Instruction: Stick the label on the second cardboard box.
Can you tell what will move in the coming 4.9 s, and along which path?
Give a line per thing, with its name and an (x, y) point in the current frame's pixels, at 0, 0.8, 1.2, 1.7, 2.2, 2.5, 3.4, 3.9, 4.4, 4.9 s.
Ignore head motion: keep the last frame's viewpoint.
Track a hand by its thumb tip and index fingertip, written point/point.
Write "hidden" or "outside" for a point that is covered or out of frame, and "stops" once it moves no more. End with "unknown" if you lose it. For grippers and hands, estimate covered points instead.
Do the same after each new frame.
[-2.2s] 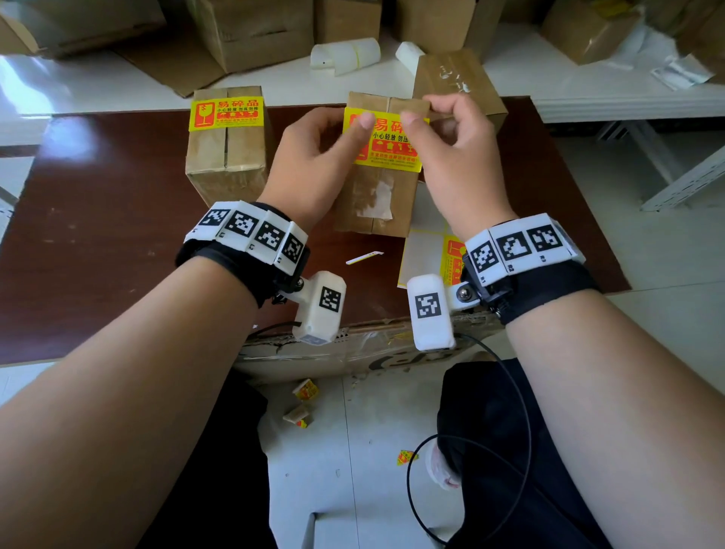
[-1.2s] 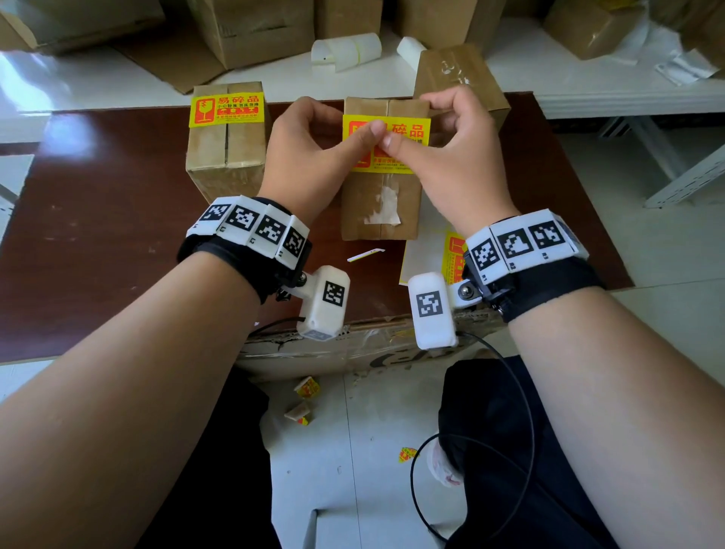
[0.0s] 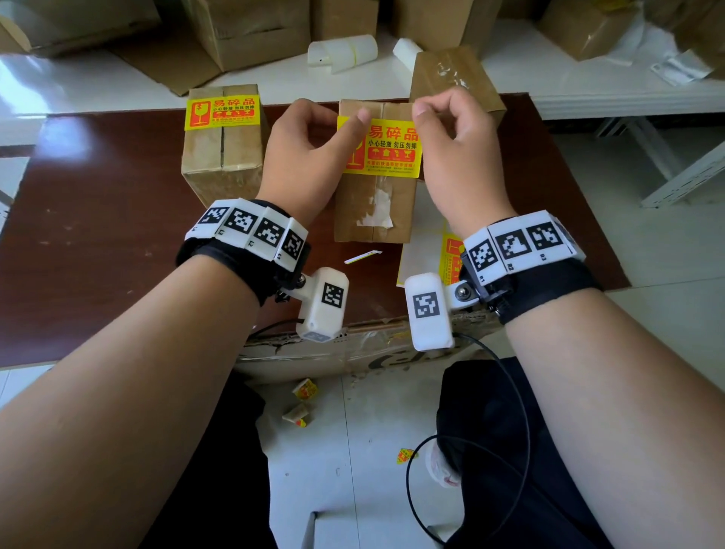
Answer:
cardboard box with yellow fragile label and torn white patch: (375, 171) (371, 163) (376, 160) (369, 158) (372, 162) (373, 158) (373, 161) (374, 168) stops
left hand: (362, 110)/(341, 133) (364, 130)/(340, 123) (361, 141)/(359, 114) (325, 150)/(352, 113) (368, 140)/(345, 119) (359, 154)/(350, 118) (350, 139)/(351, 120) (362, 121)/(343, 134) (363, 112)/(345, 136) (344, 100)/(340, 137)
right hand: (420, 107)/(417, 120) (380, 167)/(406, 103) (396, 133)/(419, 111) (403, 156)/(415, 97) (391, 136)/(417, 108) (395, 151)/(414, 107) (419, 114)/(420, 114) (388, 132)/(414, 116) (386, 128)/(412, 121) (395, 118)/(412, 115)

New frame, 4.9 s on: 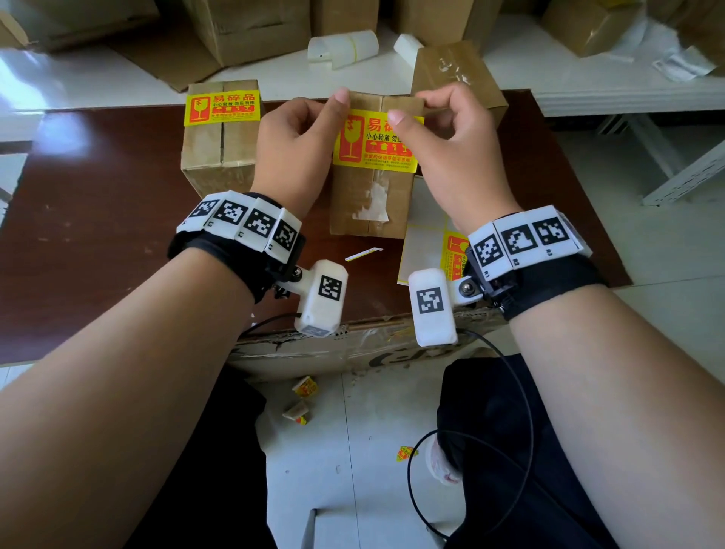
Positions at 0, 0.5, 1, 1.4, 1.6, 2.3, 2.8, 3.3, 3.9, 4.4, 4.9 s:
left hand: (345, 95)/(341, 133) (348, 109)/(345, 131) (374, 117)/(344, 130) (379, 118)/(339, 120) (374, 116)/(337, 120) (355, 103)/(334, 122) (368, 111)/(338, 123) (346, 103)/(333, 122) (370, 159)/(351, 123) (362, 143)/(357, 125) (365, 137)/(347, 123)
right hand: (397, 114)/(414, 111) (417, 107)/(416, 113) (410, 104)/(419, 120) (388, 117)/(410, 117) (381, 130)/(409, 115) (372, 174)/(411, 112) (379, 147)/(409, 115) (386, 176)/(408, 112) (396, 134)/(421, 119) (401, 121)/(422, 121) (383, 157)/(414, 116)

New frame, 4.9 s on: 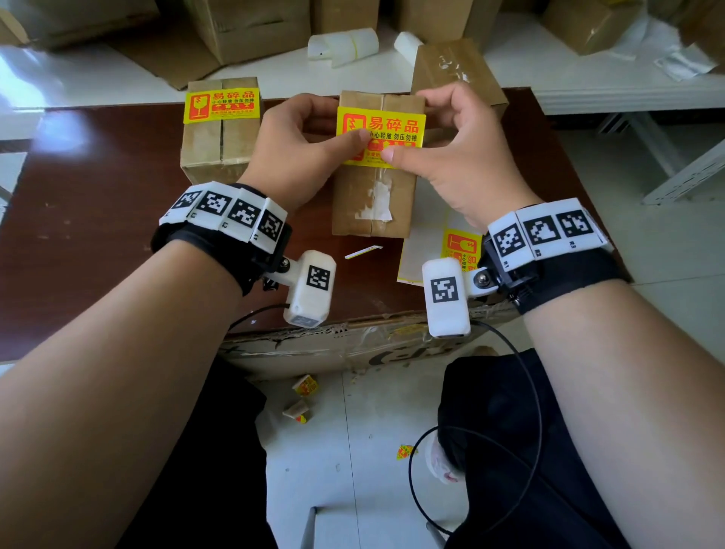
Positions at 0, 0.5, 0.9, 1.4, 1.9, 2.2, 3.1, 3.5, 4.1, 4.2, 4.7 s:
left hand: (365, 134)/(347, 120) (369, 129)/(344, 123) (355, 134)/(346, 123) (380, 141)/(346, 120) (377, 145)/(348, 119) (357, 143)/(352, 118) (352, 140)/(356, 118) (336, 144)/(362, 120) (353, 141)/(357, 121) (342, 147)/(358, 123) (356, 141)/(357, 121)
right hand: (382, 154)/(414, 113) (390, 134)/(415, 114) (396, 138)/(412, 112) (393, 136)/(416, 108) (389, 142)/(411, 106) (400, 148)/(409, 102) (397, 145)/(410, 101) (411, 153)/(409, 101) (404, 149)/(407, 103) (411, 148)/(406, 104) (402, 150)/(408, 101)

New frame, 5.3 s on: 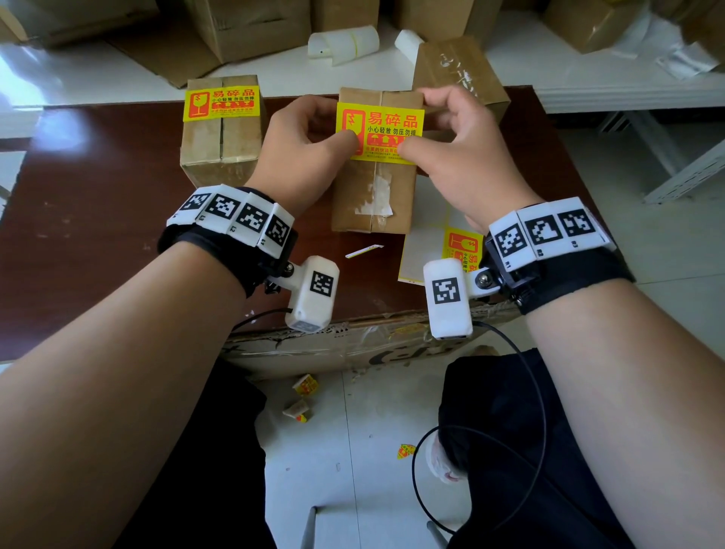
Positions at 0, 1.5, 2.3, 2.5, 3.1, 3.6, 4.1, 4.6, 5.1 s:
left hand: (353, 137)/(355, 119) (346, 98)/(340, 135) (370, 117)/(347, 129) (353, 107)/(344, 132) (378, 123)/(351, 127) (363, 116)/(343, 122) (365, 114)/(338, 112) (373, 132)/(342, 111) (345, 130)/(347, 111)
right hand: (401, 144)/(410, 101) (409, 123)/(408, 108) (392, 127)/(409, 112) (422, 105)/(412, 116) (411, 105)/(413, 118) (374, 160)/(403, 109) (376, 140)/(407, 93) (408, 115)/(410, 97) (410, 119)/(409, 98)

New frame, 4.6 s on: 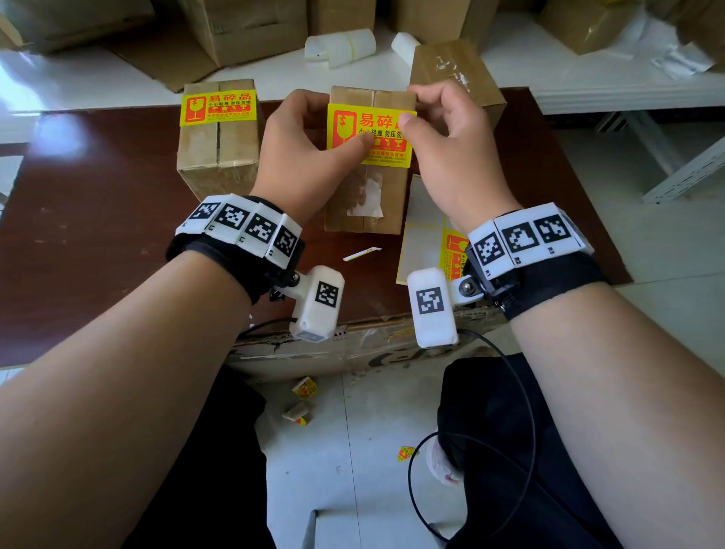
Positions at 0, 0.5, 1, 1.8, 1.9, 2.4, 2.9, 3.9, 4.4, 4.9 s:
left hand: (369, 135)/(339, 114) (341, 134)/(344, 114) (342, 137)/(344, 115) (363, 137)/(344, 114) (369, 140)/(341, 113) (358, 154)/(349, 116) (374, 117)/(332, 115) (328, 101)/(333, 122) (340, 99)/(343, 114) (337, 119)/(343, 109)
right hand: (405, 118)/(406, 100) (406, 122)/(405, 101) (404, 124)/(407, 104) (384, 132)/(404, 106) (385, 142)/(404, 105) (388, 128)/(416, 100) (366, 153)/(398, 91) (382, 144)/(400, 92) (402, 110)/(408, 90) (402, 136)/(416, 92)

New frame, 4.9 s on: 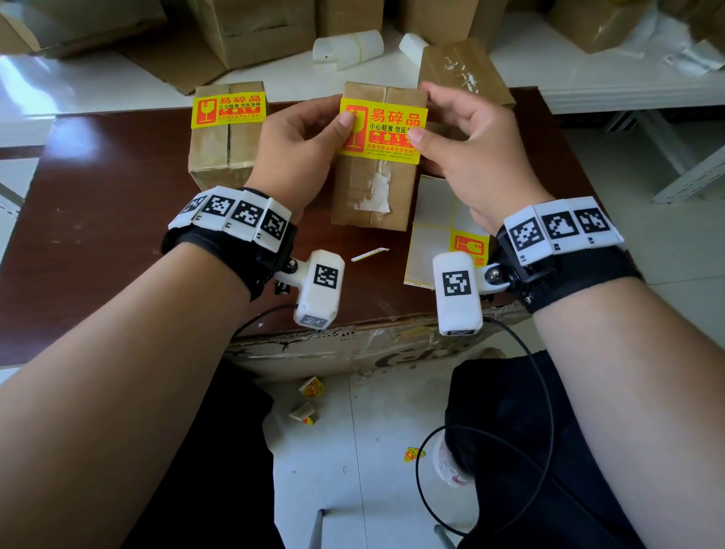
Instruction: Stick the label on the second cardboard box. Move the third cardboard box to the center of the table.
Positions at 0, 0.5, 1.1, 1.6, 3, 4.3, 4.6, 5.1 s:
cardboard box with yellow fragile label and torn white patch: (378, 155) (379, 152) (378, 156) (377, 160) (338, 117) (336, 126) stops
unlabeled cardboard box with white paper residue: (467, 71) (467, 71) (467, 71) (467, 71) (467, 71) (503, 75) (477, 83) (498, 98)
left hand: (346, 120)/(352, 110) (349, 132)/(360, 116) (348, 115)/(352, 118) (353, 119)/(350, 120) (296, 54)/(326, 98) (457, 52)/(453, 73) (435, 85)/(409, 93) (469, 94)/(471, 109)
right hand: (411, 137)/(425, 92) (406, 147)/(425, 91) (410, 128)/(418, 96) (397, 129)/(416, 103) (356, 58)/(359, 77) (533, 65)/(537, 77) (542, 83)/(520, 105) (511, 79)/(493, 108)

